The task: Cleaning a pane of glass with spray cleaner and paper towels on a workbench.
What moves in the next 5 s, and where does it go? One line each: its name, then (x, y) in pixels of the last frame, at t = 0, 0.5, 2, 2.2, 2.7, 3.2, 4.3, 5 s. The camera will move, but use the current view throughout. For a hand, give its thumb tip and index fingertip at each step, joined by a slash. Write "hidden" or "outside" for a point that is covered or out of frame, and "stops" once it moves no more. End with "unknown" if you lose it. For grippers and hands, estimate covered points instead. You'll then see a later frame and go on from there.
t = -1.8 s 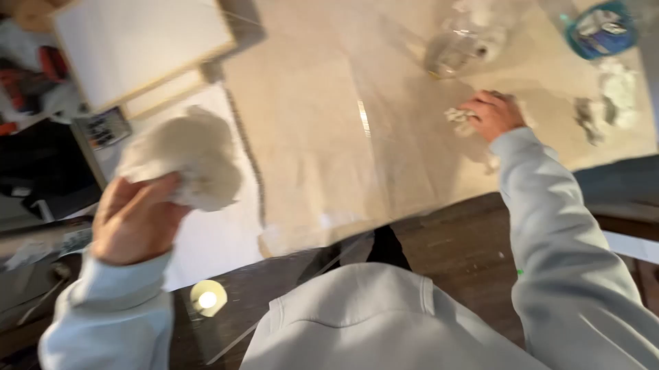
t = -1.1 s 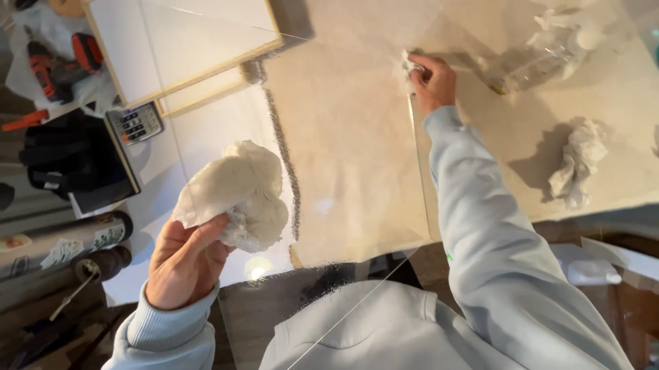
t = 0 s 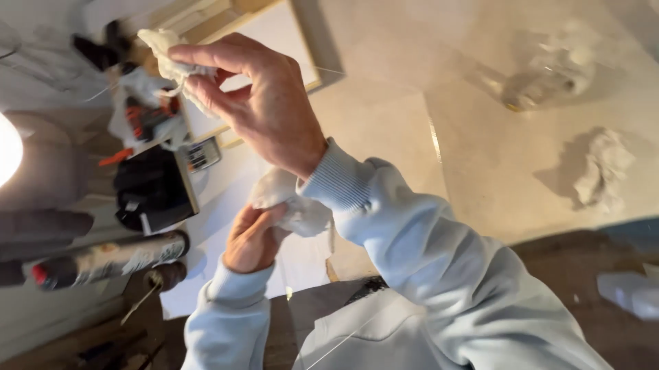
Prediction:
clear glass pane: (352, 195) (348, 186) (348, 186) (350, 186) (346, 187) (346, 179) (350, 179) (355, 178)
large rounded paper towel wad: (291, 203) (282, 196) (282, 189) (287, 187) (284, 186) (283, 176) (273, 175) (279, 170)
small crumpled paper towel: (175, 62) (426, 95) (422, 116) (364, 113) (377, 131) (422, 137) (442, 153) (400, 177)
left hand: (275, 213)/(278, 191) (261, 222)/(265, 198) (264, 212)/(267, 188) (270, 209)/(272, 186) (267, 209)/(270, 186) (266, 202)/(267, 179) (258, 200)/(262, 179) (260, 196)/(263, 182)
right hand: (188, 89)/(180, 55) (425, 101)/(425, 89) (422, 121)/(422, 112) (364, 123)/(362, 107) (385, 138)/(383, 121) (422, 142)/(423, 130) (442, 162)/(442, 152) (409, 188)/(408, 176)

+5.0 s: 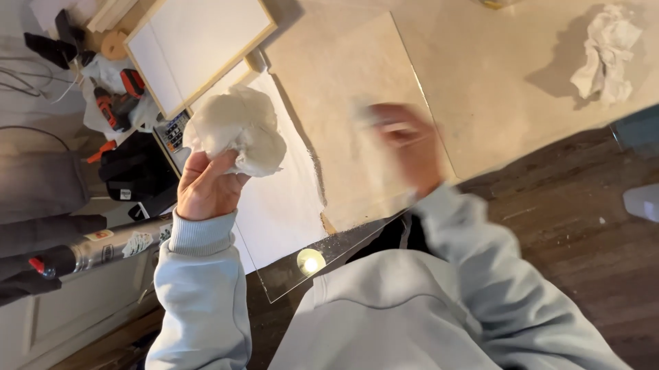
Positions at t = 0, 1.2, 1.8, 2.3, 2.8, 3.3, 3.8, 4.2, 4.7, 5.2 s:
clear glass pane: (319, 125) (320, 134) (323, 122) (321, 126) (320, 127) (333, 119) (335, 133) (323, 130) (322, 128) (303, 134)
large rounded paper towel wad: (237, 129) (229, 133) (235, 126) (232, 126) (231, 122) (237, 121) (237, 124) (240, 124) (234, 125) (220, 143)
small crumpled paper towel: (364, 115) (433, 134) (302, 185) (448, 142) (449, 150) (216, 323) (468, 165) (374, 231) (430, 212) (513, 109)
left hand: (225, 159)/(221, 143) (215, 166)/(208, 147) (226, 158)/(203, 146) (221, 154)/(212, 129) (220, 154)/(208, 130) (230, 155)/(226, 118) (226, 157)/(222, 127) (231, 154)/(223, 129) (225, 162)/(219, 119) (210, 171)/(206, 143)
right hand: (376, 126)/(372, 112) (430, 141)/(431, 127) (323, 199)/(309, 186) (451, 155)/(455, 146) (452, 153)/(446, 142) (256, 336)/(232, 332) (475, 174)/(469, 160) (386, 243)/(377, 226) (439, 224)/(442, 192) (514, 121)/(518, 106)

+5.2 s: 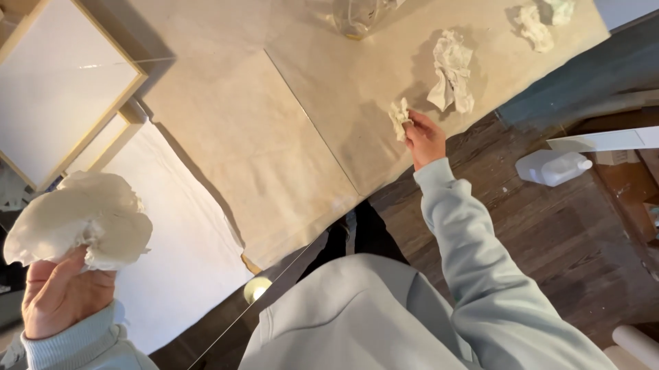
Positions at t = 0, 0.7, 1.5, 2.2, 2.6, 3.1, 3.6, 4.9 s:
clear glass pane: (191, 185) (190, 180) (181, 176) (219, 173) (197, 173) (207, 186) (208, 177) (232, 167)
large rounded paper towel wad: (82, 221) (93, 220) (113, 219) (153, 228) (131, 211) (134, 210) (133, 210) (142, 197)
small crumpled paper towel: (399, 117) (397, 98) stops
medium crumpled paper towel: (451, 72) (443, 40) (251, 44) outside (269, 53) outside (263, 90) outside
left hand: (75, 257)/(61, 226) (86, 262)/(79, 239) (114, 253)/(92, 213) (139, 251)/(129, 229) (125, 245)/(113, 219) (66, 274)/(58, 271) (129, 246)/(116, 221) (57, 253)/(74, 249)
right hand: (406, 125)/(406, 111) (448, 72)/(450, 43) (289, 63)/(276, 46) outside (302, 74)/(293, 55) outside (300, 108)/(285, 88) (64, 316)/outside

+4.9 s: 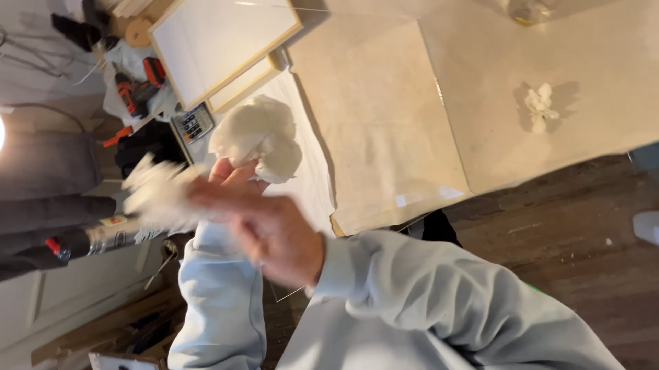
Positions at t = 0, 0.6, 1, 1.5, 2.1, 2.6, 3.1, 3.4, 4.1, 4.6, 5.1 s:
clear glass pane: (338, 134) (350, 126) (348, 126) (337, 144) (337, 129) (343, 135) (338, 141) (335, 144) (336, 142) (336, 142) (343, 142)
large rounded paper towel wad: (256, 137) (265, 129) (264, 129) (252, 143) (252, 134) (256, 130) (245, 131) (243, 135) (247, 133) (249, 133) (256, 133)
medium crumpled paper towel: (163, 195) (461, 131) (179, 260) (469, 171) (466, 145) (358, 195) (459, 187) (467, 178) (466, 185) (466, 182) (208, 326)
left hand: (185, 162)/(196, 163) (252, 163)/(248, 138) (253, 160)/(244, 135) (239, 172)/(236, 149) (238, 163)/(232, 153) (243, 160)/(228, 144) (230, 163)/(231, 135) (230, 163)/(229, 139) (234, 162)/(229, 133) (236, 159)/(230, 145) (238, 159)/(229, 145)
right hand: (235, 211)/(199, 190) (459, 150)/(458, 132) (260, 285)/(227, 264) (476, 183)/(482, 160) (462, 167)/(471, 156) (367, 225)/(359, 215) (464, 201)/(468, 180) (481, 182)/(482, 164) (478, 189)/(477, 177) (465, 185)/(464, 178) (285, 347)/(262, 334)

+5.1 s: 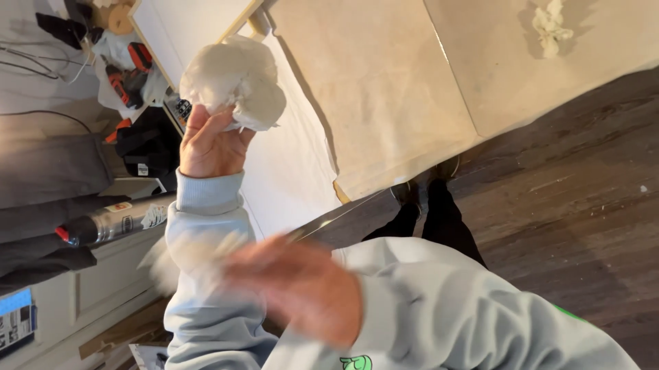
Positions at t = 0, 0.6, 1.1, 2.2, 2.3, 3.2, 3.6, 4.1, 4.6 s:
clear glass pane: (327, 82) (318, 88) (315, 90) (314, 89) (317, 89) (313, 86) (311, 90) (313, 92) (315, 96)
large rounded paper towel wad: (234, 82) (226, 89) (228, 92) (237, 87) (240, 88) (237, 88) (233, 93) (236, 95) (240, 101)
medium crumpled paper towel: (196, 263) (487, 103) (531, 92) (501, 40) (498, 40) (482, 63) (473, 77) (476, 69) (445, 13)
left hand: (220, 115)/(207, 95) (215, 123)/(199, 106) (218, 124)/(209, 106) (226, 120)/(226, 99) (227, 120)/(226, 98) (225, 122)/(227, 103) (224, 126)/(223, 105) (223, 126)/(222, 110) (225, 126)/(221, 100)
right hand: (279, 274)/(253, 263) (497, 92)/(487, 90) (554, 90)/(539, 84) (508, 60)/(519, 16) (508, 49)/(520, 8) (508, 71)/(521, 58) (473, 78)/(487, 64) (480, 82)/(490, 68) (443, 20)/(455, 11)

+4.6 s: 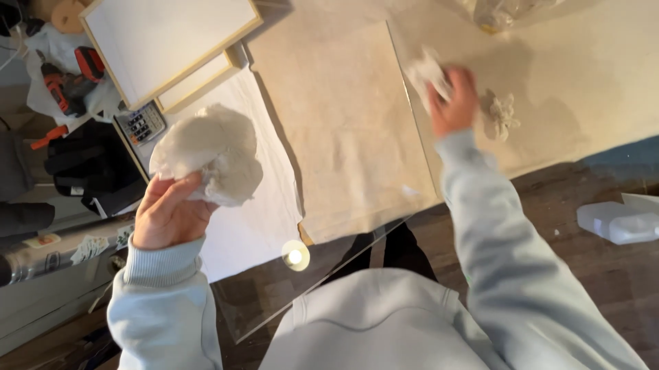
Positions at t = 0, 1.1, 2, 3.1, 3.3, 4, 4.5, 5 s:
clear glass pane: (293, 154) (289, 138) (294, 138) (290, 126) (287, 132) (300, 140) (294, 142) (286, 148)
large rounded paper towel wad: (209, 154) (205, 158) (217, 156) (221, 141) (211, 156) (227, 152) (225, 153) (218, 151)
medium crumpled paper towel: (428, 77) (354, 88) outside (310, 18) (211, 118) (350, 64) (281, 110) (269, 262)
left hand: (189, 180)/(187, 154) (159, 171)/(188, 134) (168, 173)/(193, 143) (174, 171)/(193, 149) (156, 170)/(186, 147) (167, 158)/(194, 140) (169, 164)/(196, 150) (165, 169)/(188, 148)
right hand: (426, 83)/(438, 76) (353, 96)/(351, 98) (244, 40)/(227, 21) (318, 49)/(319, 42) (243, 138)/(227, 132) (353, 81)/(346, 73) (314, 143)/(305, 133) (287, 252)/(287, 257)

